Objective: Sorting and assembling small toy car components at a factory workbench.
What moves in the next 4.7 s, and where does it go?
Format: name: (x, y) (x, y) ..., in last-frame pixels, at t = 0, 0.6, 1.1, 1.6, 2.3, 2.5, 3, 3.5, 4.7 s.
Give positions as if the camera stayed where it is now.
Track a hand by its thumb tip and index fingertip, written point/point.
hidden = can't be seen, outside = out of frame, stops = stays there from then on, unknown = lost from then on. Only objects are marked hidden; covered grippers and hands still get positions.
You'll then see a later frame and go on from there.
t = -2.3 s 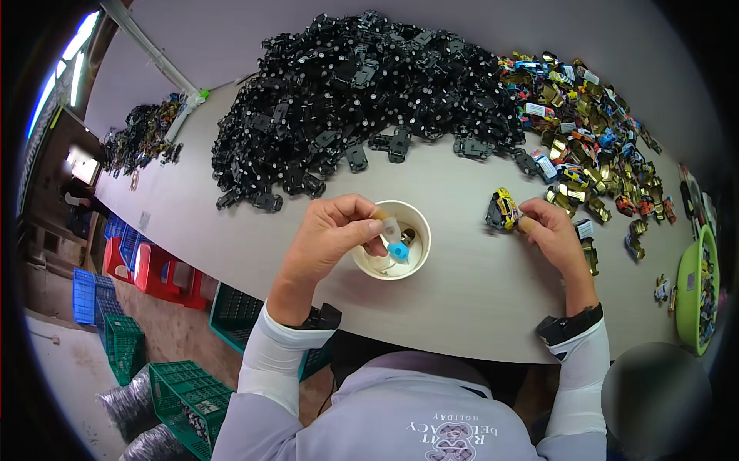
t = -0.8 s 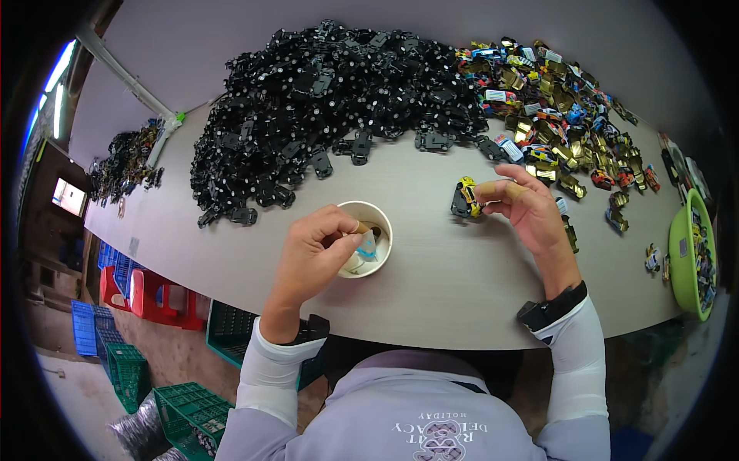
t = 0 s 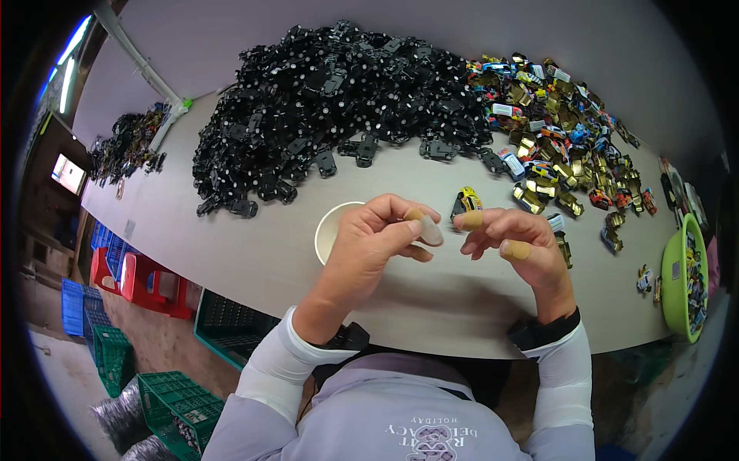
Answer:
translucent silicone finger cap: (428, 232) (440, 248) (447, 239) (435, 232) (433, 233) (435, 235) (435, 207) (367, 183) hidden
left hand: (417, 219)/(425, 224) (441, 230)/(445, 222) (447, 239)/(451, 221) (436, 238)/(437, 201) (439, 241)/(438, 214) (441, 245)/(441, 214) (440, 229)/(432, 220) (361, 200)/(362, 193) (354, 242)/(355, 228)
right hand: (505, 249)/(491, 234) (486, 266)/(473, 255) (481, 263)/(471, 250) (478, 266)/(467, 254) (476, 290)/(461, 264) (484, 291)/(463, 268) (487, 306)/(458, 235) (417, 285)/(404, 193) (461, 208)/(451, 205)

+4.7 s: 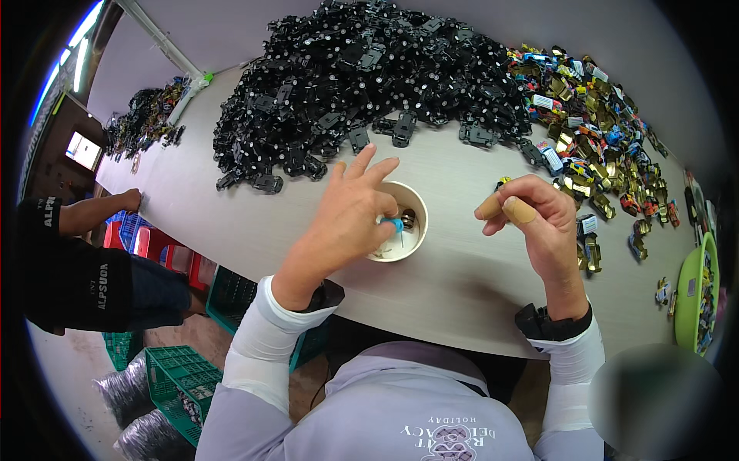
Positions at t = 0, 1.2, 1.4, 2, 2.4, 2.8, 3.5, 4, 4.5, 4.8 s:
brass metal thimble: (408, 217) (411, 217) (410, 218) (407, 222) (432, 232) (434, 216) (428, 228) (431, 234) (445, 242) (451, 241)
left hand: (387, 226)/(390, 212) (402, 223)/(405, 215) (403, 222)/(407, 213) (402, 207)/(396, 221) (429, 205)/(429, 219) (420, 195)/(425, 210) (432, 242)/(428, 206) (436, 245)/(434, 212) (451, 251)/(444, 225) (463, 253)/(448, 242)
right hand: (508, 201)/(497, 197) (480, 239)/(468, 230) (479, 235)/(469, 230) (478, 255)/(472, 249) (476, 261)/(468, 251) (474, 257)/(461, 241) (479, 270)/(470, 258) (485, 257)/(475, 249) (485, 239)/(476, 224) (477, 240)/(467, 221)

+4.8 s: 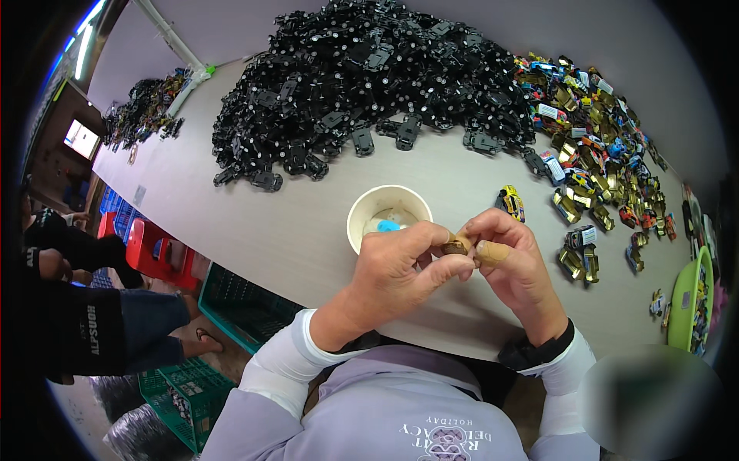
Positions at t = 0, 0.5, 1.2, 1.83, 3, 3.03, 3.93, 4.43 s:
white paper cup with pink print: (388, 220) (388, 220) (388, 220) (390, 212) (235, 185) (223, 182) (204, 85) (212, 77)
brass metal thimble: (455, 248) (444, 237) (424, 240) (409, 242) hidden hidden hidden hidden
left hand: (466, 261)/(452, 249) (432, 228)/(433, 230) (380, 234)/(375, 224) (398, 283)/(403, 192) (278, 207)/(235, 155) (255, 200)/(216, 159) (209, 84)/(194, 98) (212, 113)/(210, 114)
right hand: (481, 248)/(471, 229) (496, 237)/(478, 222) (507, 210)/(501, 202) (518, 222)/(517, 200) (528, 215)/(528, 197) (525, 219)/(524, 201) (498, 202)/(494, 199) (500, 204)/(491, 200)

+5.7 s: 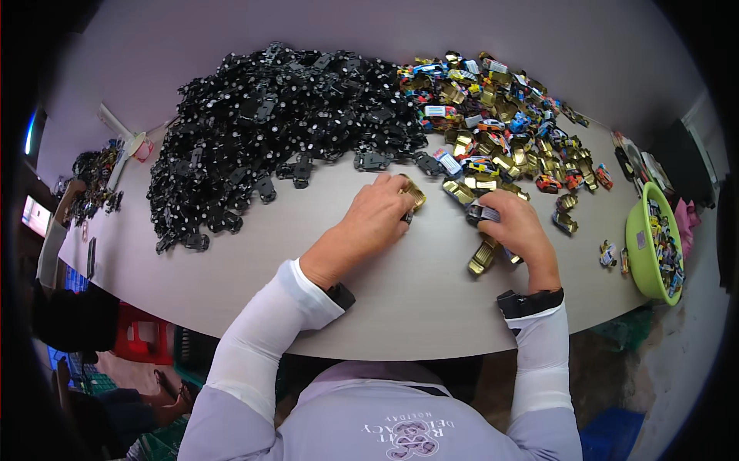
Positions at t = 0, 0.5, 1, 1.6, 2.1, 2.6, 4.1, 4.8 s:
black toy car chassis: (408, 214) (401, 223) (392, 233) stops
purple toy car shell with white label: (483, 213) (460, 218) (460, 210) (465, 210) (444, 226) (413, 232) (444, 189) (449, 124)
large teal plastic crate: (199, 355) (199, 355) (199, 355) (245, 365) (247, 380) (200, 360) stops
left hand: (398, 223)/(410, 208) (399, 237)/(395, 222) (249, 355)/(240, 353) (325, 366)/(323, 364) (306, 396)/(304, 386) (396, 260)/(387, 227) (351, 191)/(346, 174) (442, 245)/(442, 239)
right hand: (486, 227)/(481, 209) (467, 225)/(464, 208) (469, 213)/(466, 194) (475, 215)/(470, 195) (449, 236)/(445, 211) (420, 235)/(413, 210) (442, 186)/(439, 172) (460, 120)/(450, 107)

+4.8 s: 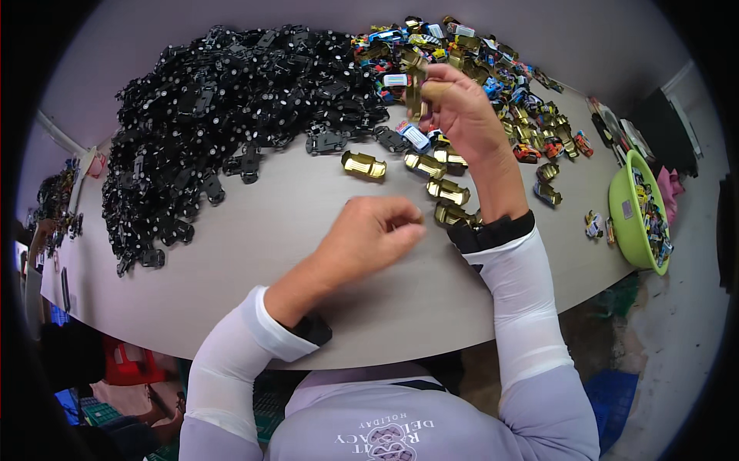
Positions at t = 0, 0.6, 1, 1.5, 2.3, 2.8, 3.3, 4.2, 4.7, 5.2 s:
black toy car chassis: (358, 223) (358, 223) (358, 223) (358, 223) (358, 223) (357, 175) (353, 172) (361, 178) (345, 217) (335, 218)
purple toy car shell with white label: (416, 92) (471, 62) (441, 70) (441, 46) (432, 140) (411, 158) (391, 172) (375, 172) (367, 203) (379, 212)
left hand: (416, 231)/(415, 224) (451, 261)/(455, 250) (460, 266)/(467, 287) (457, 316)/(476, 304) (372, 212)/(352, 190) (348, 166)/(360, 148) (342, 165)/(346, 148) (367, 187)/(375, 162) (345, 215)/(350, 195) (327, 188)/(333, 186)
right hand: (429, 86)/(416, 73) (477, 49)/(482, 45) (450, 51)/(452, 51) (440, 41)/(445, 36) (433, 153)/(423, 127) (415, 166)/(408, 145) (403, 166)/(388, 149) (378, 190)/(376, 168) (376, 216)/(366, 194) (478, 388)/(476, 387)

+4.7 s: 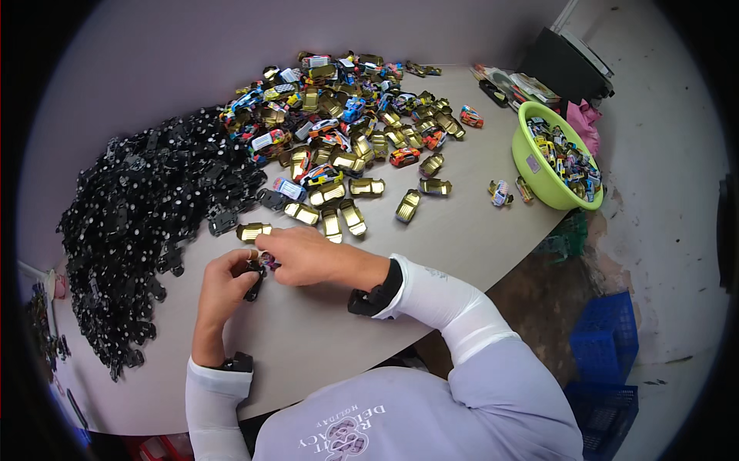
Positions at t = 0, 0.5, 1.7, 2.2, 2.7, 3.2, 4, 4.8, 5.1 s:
left hand: (258, 275)/(258, 256) (237, 257)/(242, 253) (217, 266)/(224, 266) (223, 274)/(231, 271) (227, 276)/(234, 273) unknown
right hand: (280, 268)/(267, 252) (444, 377)/(443, 377) (402, 366)/(402, 361) (434, 376)/(430, 378) (400, 389)/(394, 363) (384, 366)/(373, 341) (290, 372)/(271, 372) (414, 332)/(406, 329) (323, 293)/(319, 290)

